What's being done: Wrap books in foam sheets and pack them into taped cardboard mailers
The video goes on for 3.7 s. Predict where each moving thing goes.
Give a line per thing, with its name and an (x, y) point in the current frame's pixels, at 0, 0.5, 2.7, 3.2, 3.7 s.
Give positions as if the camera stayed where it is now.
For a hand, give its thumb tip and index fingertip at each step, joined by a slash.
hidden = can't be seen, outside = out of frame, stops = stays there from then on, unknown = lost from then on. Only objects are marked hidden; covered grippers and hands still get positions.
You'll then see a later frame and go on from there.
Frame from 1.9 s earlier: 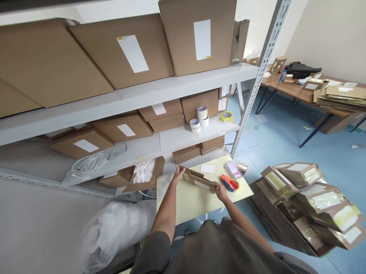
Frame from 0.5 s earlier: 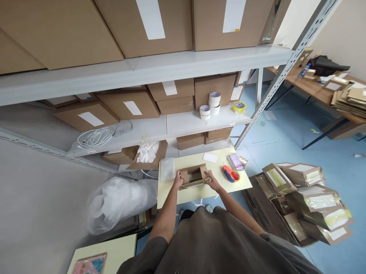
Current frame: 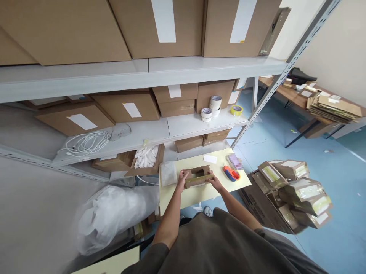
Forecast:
small cardboard mailer box: (198, 177) (198, 176) (203, 175) stops
orange and blue tape dispenser: (231, 174) (231, 174) (218, 168) (209, 172) (210, 173)
left hand: (188, 172)/(186, 170) (189, 177)/(186, 173) (195, 175)/(193, 174) unknown
right hand: (207, 180)/(207, 172) (205, 178)/(211, 174) (220, 174)/(218, 167) (211, 177)/(207, 172) (212, 177)/(208, 174)

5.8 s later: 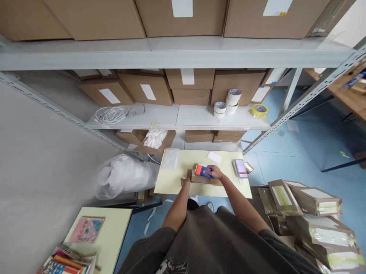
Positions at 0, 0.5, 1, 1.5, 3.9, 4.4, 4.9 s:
small cardboard mailer box: hidden (204, 178) (206, 177) (207, 174) (204, 164) (203, 171) (202, 170)
orange and blue tape dispenser: (202, 171) (202, 172) (206, 173) (231, 177) (233, 182) stops
right hand: (203, 172)/(208, 174) (203, 172)/(207, 174) (205, 175)/(211, 174) (230, 176)/(237, 177) (215, 168)/(218, 161) (213, 178)/(214, 171) (213, 182)/(213, 172)

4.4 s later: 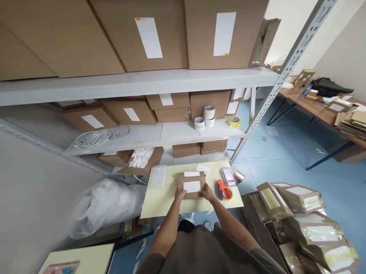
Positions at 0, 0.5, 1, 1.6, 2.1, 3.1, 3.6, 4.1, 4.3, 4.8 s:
book wrapped in white foam: (158, 177) (158, 177) (158, 177) (158, 177) (158, 177) (155, 177) (151, 179) (147, 181) (147, 178) (179, 171)
right hand: (203, 191)/(203, 183) (204, 195)/(203, 184) (204, 184)/(201, 179) (200, 190)/(197, 173) (201, 183)/(198, 176) (164, 183)/(167, 176) unknown

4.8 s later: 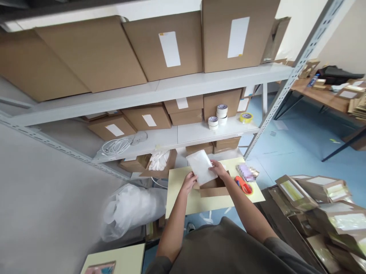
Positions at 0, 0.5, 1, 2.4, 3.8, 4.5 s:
small cardboard mailer box: (214, 186) (213, 185) (213, 178) (206, 178) stops
book wrapped in white foam: (202, 167) (214, 175) (215, 176) (206, 178) hidden hidden
left hand: (199, 175)/(196, 173) (218, 184)/(218, 185) (199, 182)/(194, 178) (200, 187)/(199, 182) (203, 193)/(198, 180) (203, 197)/(201, 181)
right hand: (209, 169)/(208, 162) (219, 170)/(213, 164) (220, 170)/(217, 162) (216, 184)/(213, 181) (221, 184)/(219, 177) (238, 189)/(240, 187)

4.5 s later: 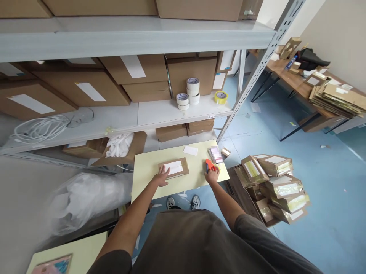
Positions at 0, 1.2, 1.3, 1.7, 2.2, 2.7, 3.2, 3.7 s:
orange and blue tape dispenser: (210, 167) (181, 166) (181, 166) (184, 167) (188, 170) (191, 171) (191, 172) (190, 167)
left hand: (169, 184)/(169, 168) (173, 181)/(176, 167) (172, 181)/(175, 167) (172, 165)/(173, 162) unknown
right hand: (206, 173)/(208, 171) (183, 168)/(187, 168) (185, 168)/(188, 168) (186, 168)/(189, 169) (192, 172)/(192, 170) (195, 175)/(194, 173) (195, 175)/(194, 173) (194, 169)/(196, 168)

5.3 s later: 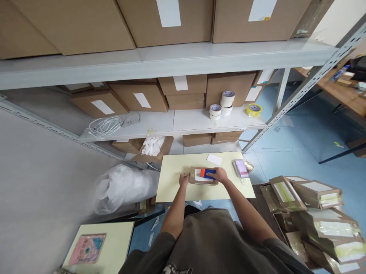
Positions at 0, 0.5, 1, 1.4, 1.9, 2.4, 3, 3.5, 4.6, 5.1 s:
small cardboard mailer box: (202, 177) (204, 176) (201, 175) (191, 173) (174, 177) (176, 175) (182, 177) hidden (196, 179) (183, 175)
orange and blue tape dispenser: (208, 174) (208, 175) (226, 176) (204, 171) (176, 171) (195, 172) (205, 182) (186, 175) (225, 184) (191, 174)
left hand: (190, 172)/(189, 173) (193, 169)/(194, 172) (191, 168)/(193, 172) (181, 168)/(181, 170) (172, 166)/(175, 168) (171, 166)/(175, 171) (179, 166)/(182, 174) unknown
right hand: (206, 174)/(212, 175) (209, 175)/(215, 175) (225, 176)/(233, 177) (203, 171)/(212, 174) (176, 171)/(182, 171) (195, 172)/(201, 172) (204, 180)/(210, 183) (188, 176)/(193, 178) (225, 183)/(230, 185) (192, 173)/(199, 176)

